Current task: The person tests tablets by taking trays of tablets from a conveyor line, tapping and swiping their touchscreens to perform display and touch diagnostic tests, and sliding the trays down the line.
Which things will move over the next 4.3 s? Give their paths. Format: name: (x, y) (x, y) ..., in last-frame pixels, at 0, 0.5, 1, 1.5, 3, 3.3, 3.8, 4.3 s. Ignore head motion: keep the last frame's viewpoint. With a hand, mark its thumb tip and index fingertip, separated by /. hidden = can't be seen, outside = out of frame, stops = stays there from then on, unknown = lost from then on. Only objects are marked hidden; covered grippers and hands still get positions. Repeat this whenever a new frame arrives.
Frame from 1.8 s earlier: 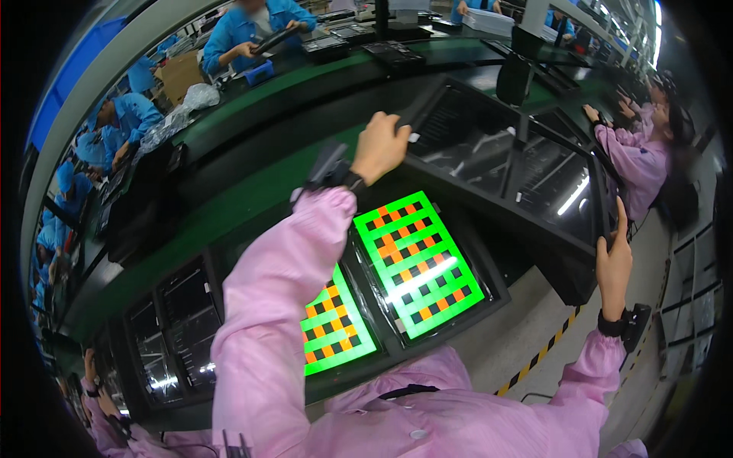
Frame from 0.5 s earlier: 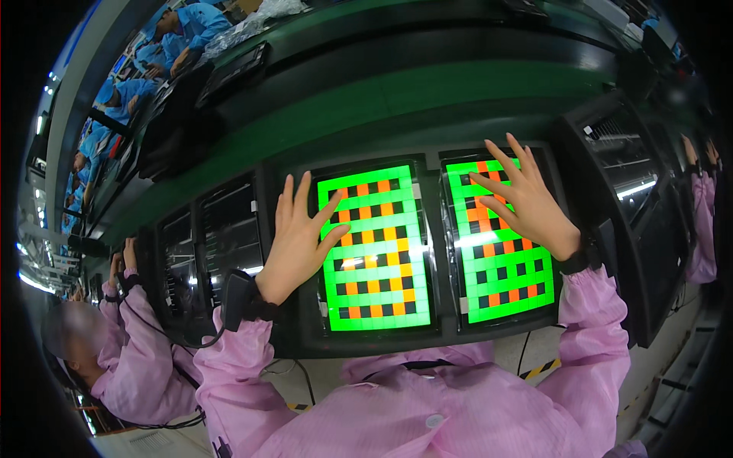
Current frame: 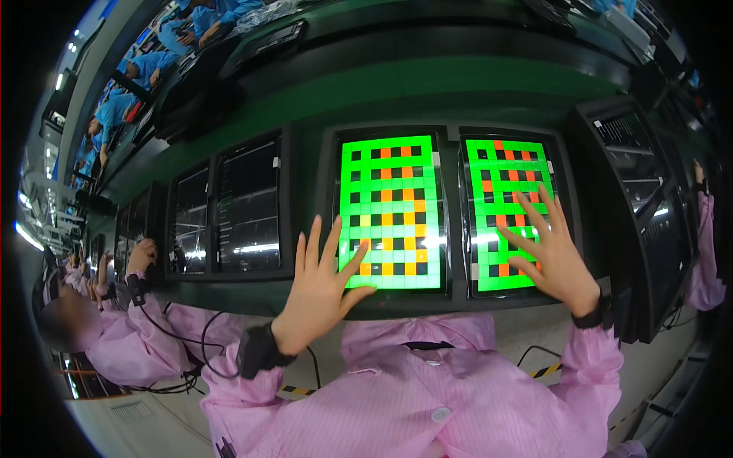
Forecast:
left hand: (365, 289)/(367, 247) (374, 186)/(371, 149) (387, 213)/(392, 183) (376, 291)/(389, 253) (381, 203)/(382, 172) (392, 188)/(393, 158) (403, 291)/(421, 253) (376, 294)/(399, 249)
right hand: (511, 260)/(505, 232) (513, 178)/(504, 150) unknown

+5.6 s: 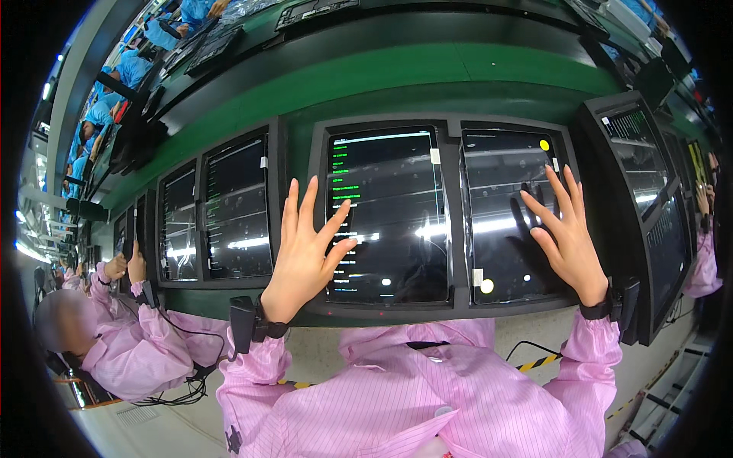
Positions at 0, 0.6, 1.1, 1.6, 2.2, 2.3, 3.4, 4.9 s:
left hand: (344, 241)/(349, 200) (367, 250)/(374, 186) (327, 193)/(319, 155) (316, 215)/(297, 188) (313, 208)/(294, 185) (312, 208)/(294, 185) (335, 216)/(303, 186) (357, 237)/(307, 190)
right hand: (533, 229)/(527, 197) (522, 236)/(526, 178) (525, 256)/(521, 215) (529, 257)/(523, 221) (539, 237)/(579, 173) (539, 237)/(579, 173) (536, 237)/(576, 176) (496, 314)/(501, 279)

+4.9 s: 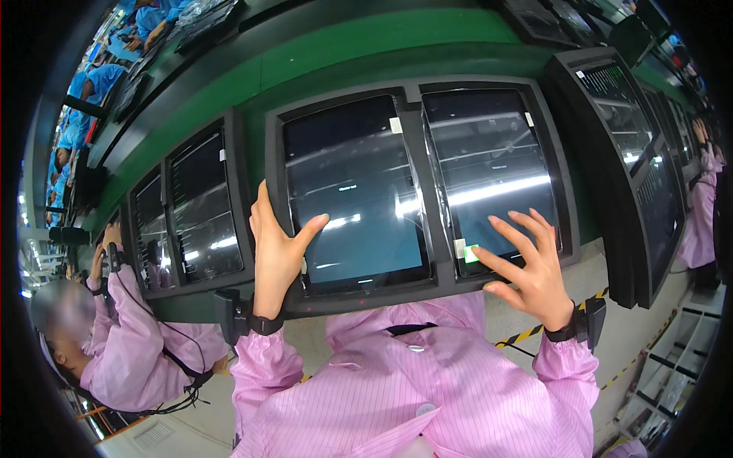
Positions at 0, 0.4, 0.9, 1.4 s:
black foam tray with two tablets: (428, 184) (428, 184) (430, 179) (361, 185)
left hand: (323, 221)/(267, 178) (318, 224)/(265, 188) (309, 253)/(279, 215) (220, 267)/(203, 238)
right hand: (481, 288)/(482, 250) (510, 258)/(509, 217) (559, 185)/(567, 149) (542, 166)/(546, 112)

